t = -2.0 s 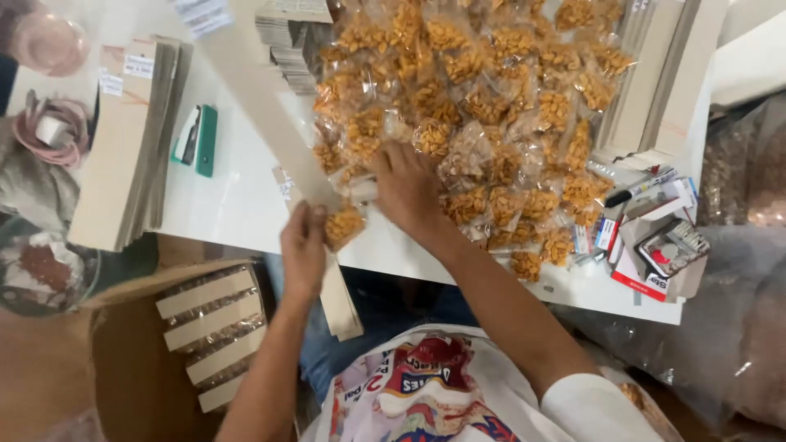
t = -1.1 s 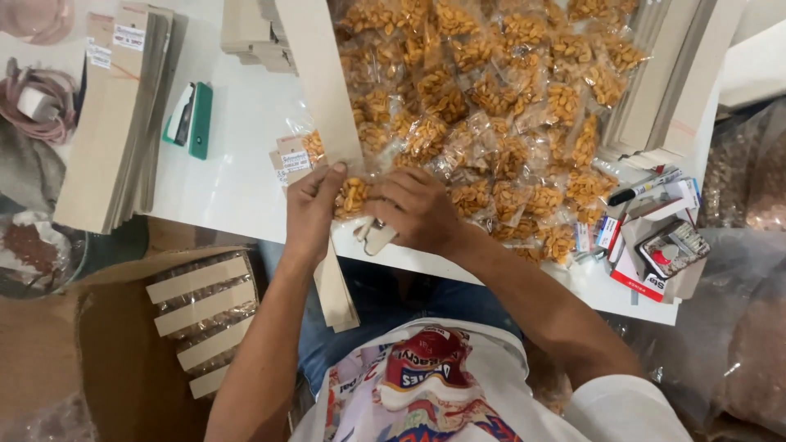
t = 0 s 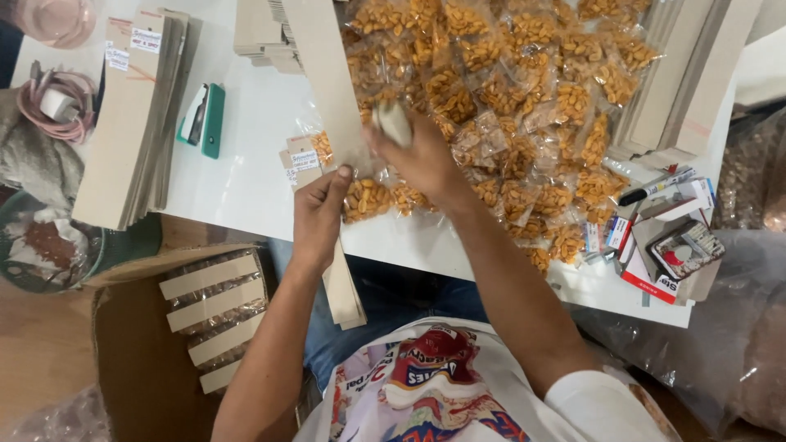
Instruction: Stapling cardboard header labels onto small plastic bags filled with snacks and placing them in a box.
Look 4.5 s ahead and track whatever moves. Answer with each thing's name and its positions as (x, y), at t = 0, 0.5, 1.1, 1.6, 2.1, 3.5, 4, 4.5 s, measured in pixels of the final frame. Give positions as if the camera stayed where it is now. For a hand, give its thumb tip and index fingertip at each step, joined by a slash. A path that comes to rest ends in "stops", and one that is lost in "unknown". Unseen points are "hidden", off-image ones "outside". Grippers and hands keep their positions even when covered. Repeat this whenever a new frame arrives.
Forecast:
beige stapler: (393, 123) (426, 145) (403, 167) (394, 128) (426, 210) (408, 149) (409, 159) (431, 154)
labeled cardboard strip for snack bags: (327, 80) (348, 114) (335, 109) (346, 110) (290, 139) (355, 119) (402, 124) (356, 122)
left hand: (345, 171)/(356, 194) (363, 192)/(377, 194) (347, 185)/(353, 178) (356, 190)/(366, 210) (338, 196)/(329, 191) (360, 187)/(372, 191) (393, 197)/(402, 197) (363, 178)/(363, 169)
right hand: (361, 138)/(368, 134) (391, 163)/(406, 145) (385, 187)/(384, 168) (370, 117)/(365, 136) (439, 201)/(439, 192) (384, 162)/(398, 143) (413, 116)/(392, 131) (421, 192)/(426, 155)

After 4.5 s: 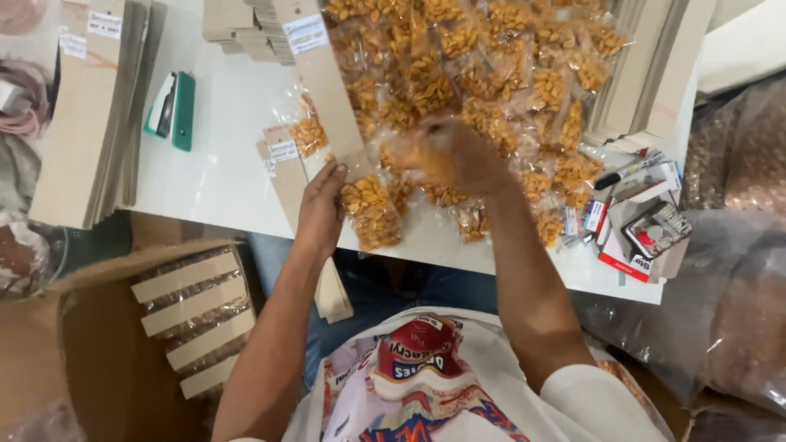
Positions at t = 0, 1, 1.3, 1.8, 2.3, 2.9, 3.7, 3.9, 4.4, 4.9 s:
beige stapler: (411, 141) (452, 155) (485, 110) (370, 123) (389, 140) (451, 143) (372, 120) (373, 94) (371, 122) (412, 211)
labeled cardboard strip for snack bags: (334, 110) (311, 127) (329, 126) (341, 127) (377, 146) (324, 140) (341, 142) (342, 144) (365, 159) (294, 136)
left hand: (344, 168)/(343, 160) (330, 177)/(335, 173) (333, 164)/(331, 156) (351, 155)/(357, 180) (378, 179)/(387, 180) (320, 162)/(316, 155) (333, 156)/(347, 153) (335, 157)/(335, 187) (357, 174)/(369, 171) (275, 130)/(286, 141)
right hand: (403, 180)/(406, 142) (460, 162)/(467, 133) (460, 118)/(479, 91) (349, 142)/(356, 107) (394, 88)/(372, 116) (464, 136)/(450, 113) (353, 144)/(362, 124) (343, 101)/(353, 96) (370, 67)/(360, 101) (386, 172)/(383, 196)

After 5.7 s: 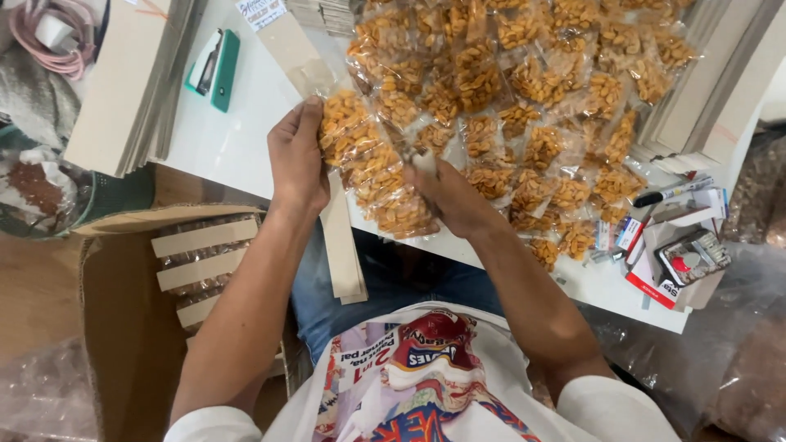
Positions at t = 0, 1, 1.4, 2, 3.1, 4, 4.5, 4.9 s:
beige stapler: (425, 168) (406, 70) (400, 31) (429, 26) (380, 54) (399, 138) (425, 139) (368, 77)
labeled cardboard strip for snack bags: (334, 110) (361, 111) (361, 112) (347, 123) (381, 124) (107, 341) (251, 329) hidden
left hand: (315, 100)/(331, 105) (332, 106)/(347, 98) (344, 103)/(364, 126) (325, 98)/(329, 119) (370, 117)/(384, 106) (115, 364)/(121, 350) (299, 312)/(296, 309) (275, 198)/(273, 171)
right hand: (408, 173)/(409, 174) (380, 88)/(382, 73) (376, 40)/(379, 54) (431, 50)/(430, 43) outside/(373, 22) (393, 143)/(397, 124) (427, 149)/(429, 122) (363, 91)/(353, 61)

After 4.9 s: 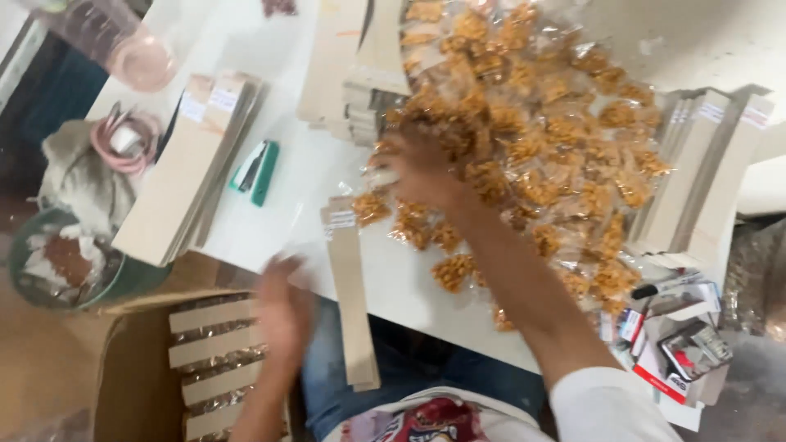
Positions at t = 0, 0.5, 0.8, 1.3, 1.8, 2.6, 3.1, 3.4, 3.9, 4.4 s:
beige stapler: (386, 176) (463, 141) (425, 13) (443, 110) (425, 31) (468, 136) (418, 274) (414, 251) (402, 300) (413, 280)
labeled cardboard strip for snack bags: (351, 292) (351, 292) (351, 292) (351, 292) (351, 292) (351, 292) (351, 292) (336, 295) (331, 284) (253, 170)
pile of orange snack bags: (522, 166) (523, 175) (515, 164) (509, 174) (507, 174) (516, 185) (517, 205) stops
left hand: (298, 282)/(298, 259) (385, 227)/(371, 199) (380, 227)/(366, 197) (381, 225)/(367, 198) (378, 223)/(364, 198) (362, 235)/(359, 210) (364, 349)/(328, 326) (338, 345)/(319, 320) (315, 333)/(302, 336) (301, 293)/(308, 287)
right hand: (381, 187)/(373, 163) (475, 156)/(459, 134) (419, 27)/outside (445, 125)/(421, 110) (415, 49)/(410, 15) (462, 144)/(474, 114) (403, 281)/(424, 258) (407, 258)/(415, 237) (409, 302)/(401, 289) (379, 304)/(380, 298)

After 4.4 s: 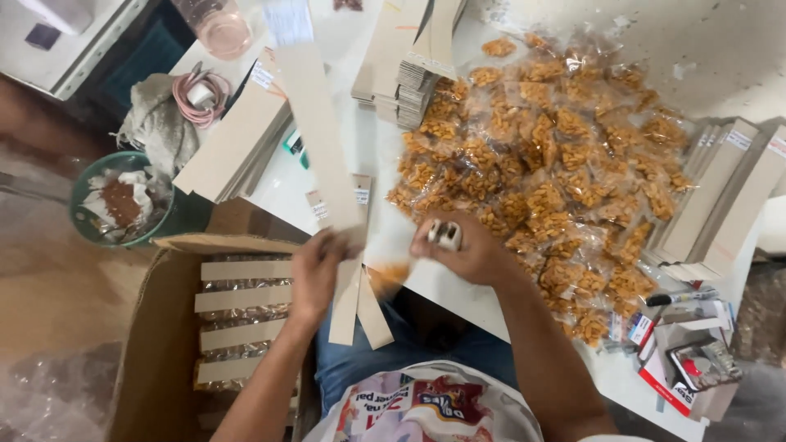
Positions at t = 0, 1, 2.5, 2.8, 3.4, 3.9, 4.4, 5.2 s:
beige stapler: (445, 235) (454, 167) (419, 171) (408, 186) (431, 191) (406, 174) (410, 161) (388, 168)
labeled cardboard strip for snack bags: (317, 123) (387, 110) (378, 123) (382, 130) (335, 137) (350, 134) (344, 138) (345, 141)
left hand: (340, 237)/(346, 235) (403, 194)/(410, 183) (389, 194)/(393, 223) (393, 222)/(399, 231) (359, 208)/(356, 200) (369, 203)/(384, 216) (367, 213)/(377, 220) (359, 202)/(375, 206)
right hand: (411, 252)/(413, 246) (423, 171)/(424, 167) (392, 178)/(399, 170) (405, 150)/(391, 158) (400, 207)/(404, 202) (387, 180)/(393, 178) (397, 168)/(413, 146) (370, 181)/(380, 180)

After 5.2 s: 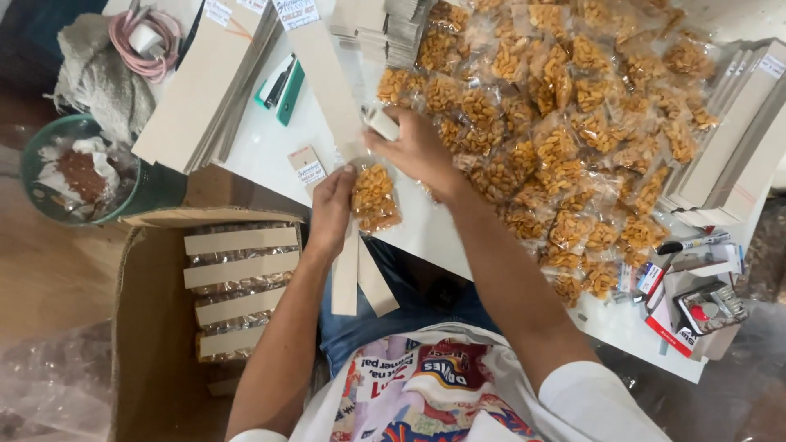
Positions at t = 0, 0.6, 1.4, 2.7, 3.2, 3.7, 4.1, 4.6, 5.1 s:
beige stapler: (382, 123) (354, 137) (372, 129) (435, 110) (435, 106) (486, 87) (493, 96) (433, 110) (432, 121)
labeled cardboard strip for snack bags: (329, 92) (285, 122) (315, 100) (401, 105) (382, 109) (373, 120) (388, 125) (411, 116) (423, 133)
left hand: (353, 165)/(371, 167) (332, 173)/(330, 164) (344, 159)/(363, 176) (409, 148)/(424, 167) (391, 155)/(384, 184) (375, 149)/(368, 141) (391, 145)/(384, 140) (409, 141)/(422, 158) (411, 162)/(404, 187)
right hand: (363, 139)/(373, 137) (373, 139)/(368, 115) (351, 137)/(365, 132) (414, 121)/(427, 108) (421, 123)/(429, 72) (476, 91)/(498, 72) (481, 99)/(492, 97) (414, 121)/(425, 94) (444, 63)/(427, 111)

